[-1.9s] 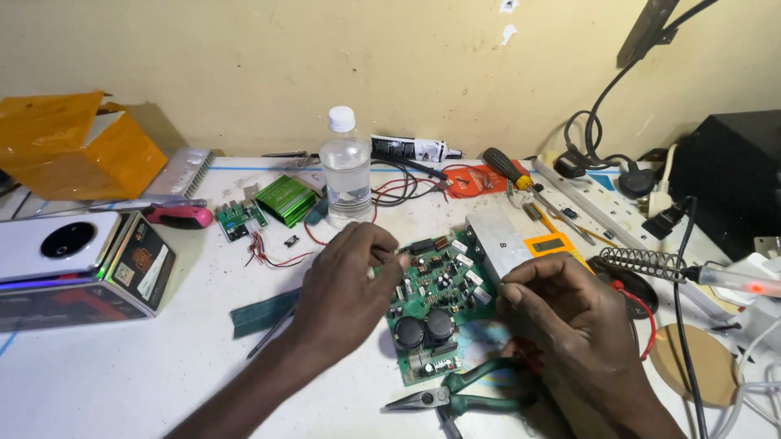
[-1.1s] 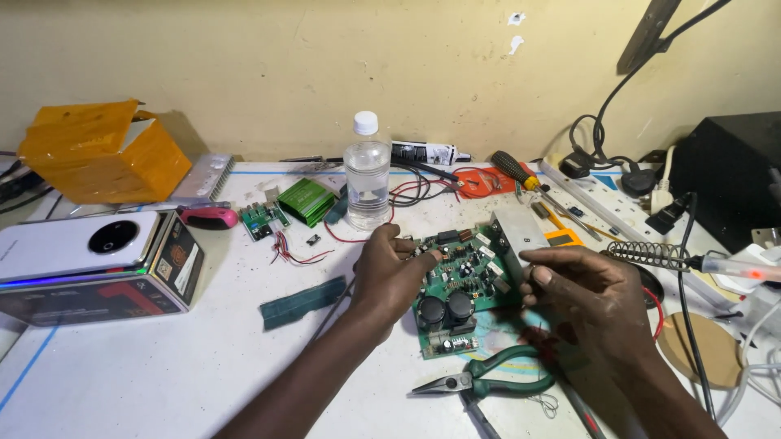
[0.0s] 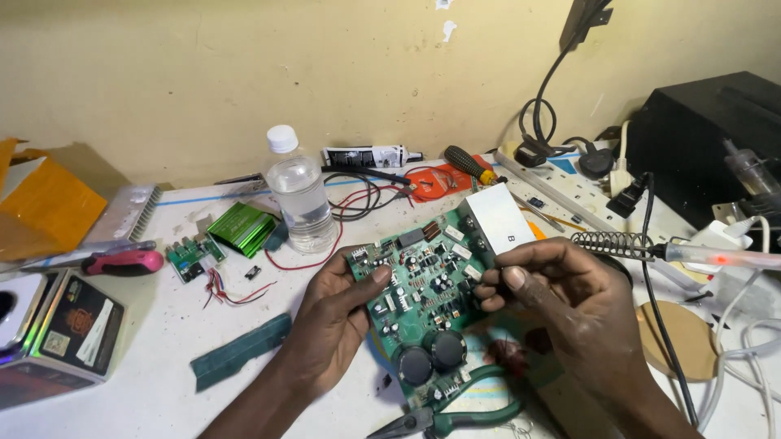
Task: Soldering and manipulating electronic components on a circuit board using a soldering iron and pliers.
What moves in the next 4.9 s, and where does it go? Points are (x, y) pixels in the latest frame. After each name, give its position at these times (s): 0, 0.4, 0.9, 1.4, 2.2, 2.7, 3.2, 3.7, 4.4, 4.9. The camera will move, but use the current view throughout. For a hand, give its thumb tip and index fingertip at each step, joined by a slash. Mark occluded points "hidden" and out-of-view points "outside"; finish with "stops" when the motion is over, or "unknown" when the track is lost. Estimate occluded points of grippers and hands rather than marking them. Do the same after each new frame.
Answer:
green circuit board with aluminium heatsink: (433, 287) (432, 272) (421, 279) (419, 283) (434, 304) (422, 278) (417, 293) (406, 292) stops
green-handled needle-nose pliers: (444, 415) (444, 415) (444, 415) (444, 415) (444, 415) (444, 415) (444, 415) (444, 415) (444, 415) (556, 438)
left hand: (385, 273)/(380, 250) (380, 277)/(369, 231) (377, 269)/(381, 241) (369, 264)/(366, 243) (416, 305)/(409, 270) (410, 300)/(409, 261) (414, 303)/(373, 253) (425, 310)/(427, 292) (421, 300)/(417, 292) (417, 294)/(415, 289)
right hand: (509, 275)/(499, 265) (558, 252)/(567, 240) (527, 256)/(526, 246) (522, 258)/(518, 253) (459, 298)/(454, 289) (481, 285)/(476, 273) (461, 299)/(457, 292) (443, 306)/(470, 295) (545, 358)/(539, 337) (580, 419)/(556, 419)

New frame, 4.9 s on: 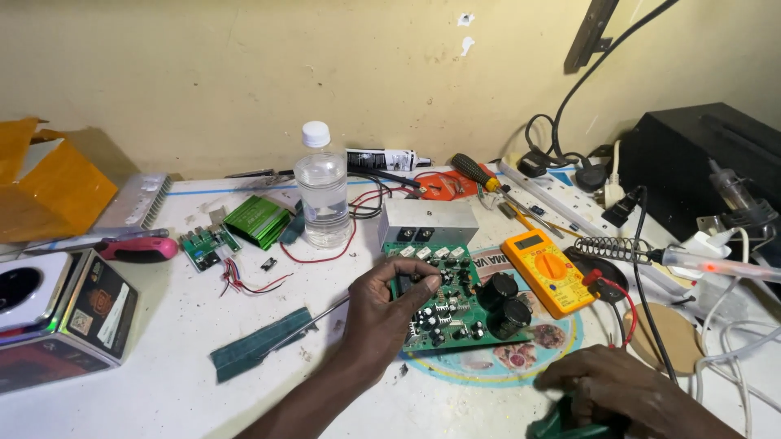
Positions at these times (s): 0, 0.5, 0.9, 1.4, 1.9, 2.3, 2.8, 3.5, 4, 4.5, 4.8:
green circuit board with aluminium heatsink: (444, 278) (444, 278) (444, 278) (444, 278) (444, 278) (444, 278) (444, 278) (432, 254) (431, 249) (435, 244) (437, 245)
green-handled needle-nose pliers: (555, 424) (631, 256) (510, 282) (538, 283) (527, 267) (518, 266) (515, 269) (513, 301) (489, 317) (477, 324) (474, 326)
left hand: (438, 282)/(435, 277) (434, 279)/(431, 273) (436, 281)/(434, 277) (437, 281)/(435, 275) (437, 282)/(436, 276) (439, 284)/(436, 277) (439, 284)/(436, 278) (423, 296)/(382, 235) (426, 295)/(404, 245) (430, 293)/(411, 241) (430, 293)/(412, 245)
right hand: (579, 404)/(556, 407) (686, 234)/(653, 242) (547, 258)/(519, 239) (563, 278)/(536, 234) (547, 281)/(530, 222) (518, 282)/(518, 234) (511, 287)/(513, 248) (499, 324)/(498, 293) (465, 353)/(466, 311) (457, 356)/(461, 311) (451, 357)/(456, 312)

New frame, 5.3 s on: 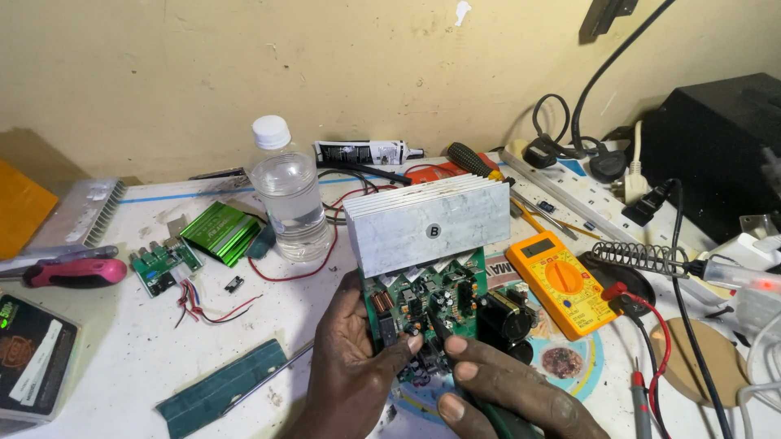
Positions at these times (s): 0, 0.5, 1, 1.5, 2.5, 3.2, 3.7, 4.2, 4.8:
green circuit board with aluminium heatsink: (430, 280) (410, 294) (416, 299) (421, 298) (421, 298) (423, 301) (419, 287) (415, 287) (427, 283)
green-handled needle-nose pliers: (476, 388) (505, 347) (507, 348) (506, 355) (513, 350) (518, 346) (502, 381) (490, 393) (488, 390)
left hand: (421, 330)/(394, 271) (416, 340)/(342, 248) (417, 320)/(421, 308) (417, 319)/(420, 313) (416, 318)/(418, 315) (414, 327)/(382, 275) (411, 339)/(351, 254) (407, 341)/(359, 271) (411, 332)/(400, 261)
right hand: outside/(454, 374) (500, 374)/(502, 336) (511, 373)/(516, 333) (499, 379)/(509, 347) (516, 369)/(528, 323) (520, 364)/(529, 318) (480, 431)/(487, 373) (468, 409)/(460, 389) (459, 410)/(462, 377)

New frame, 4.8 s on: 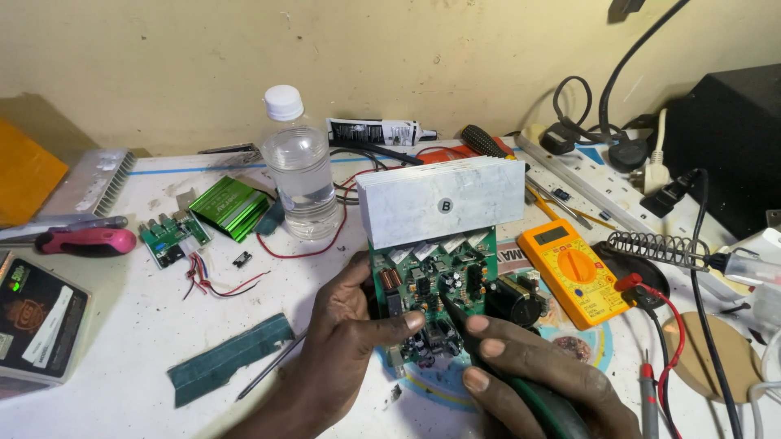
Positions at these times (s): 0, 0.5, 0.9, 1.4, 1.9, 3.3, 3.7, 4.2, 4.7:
left hand: (424, 312)/(413, 241) (426, 314)/(423, 244) (427, 314)/(421, 242) (429, 316)/(425, 246) (428, 314)/(421, 242) (431, 318)/(426, 257) (430, 317)/(428, 251) (431, 318)/(426, 259) (426, 311)/(423, 260)
right hand: (471, 391)/(477, 358) (477, 397)/(459, 365) (476, 385)/(470, 364) (480, 385)/(471, 362) (479, 387)/(471, 361) (463, 397)/(454, 370) (467, 395)/(455, 367) (461, 407)/(461, 362) (469, 397)/(462, 357)

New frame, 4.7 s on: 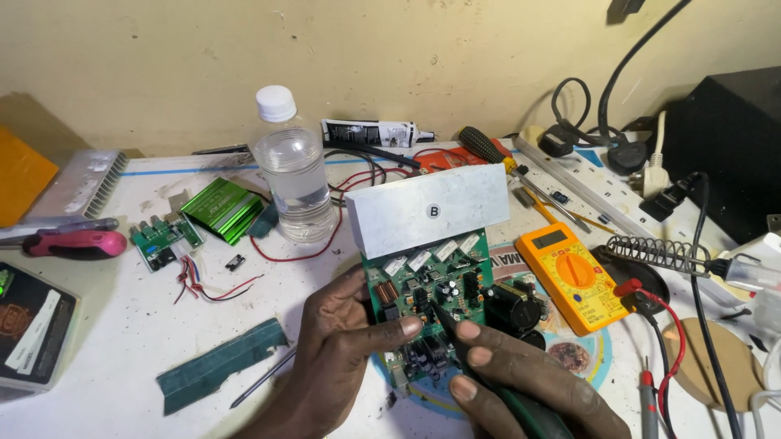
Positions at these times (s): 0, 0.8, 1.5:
green-handled needle-nose pliers: (488, 378) (503, 380) (560, 300)
left hand: (419, 317)/(418, 264) (421, 320)/(419, 267) (411, 304)/(412, 246)
right hand: (462, 406)/(456, 366) (481, 400)/(485, 378) (526, 298)/(503, 285)

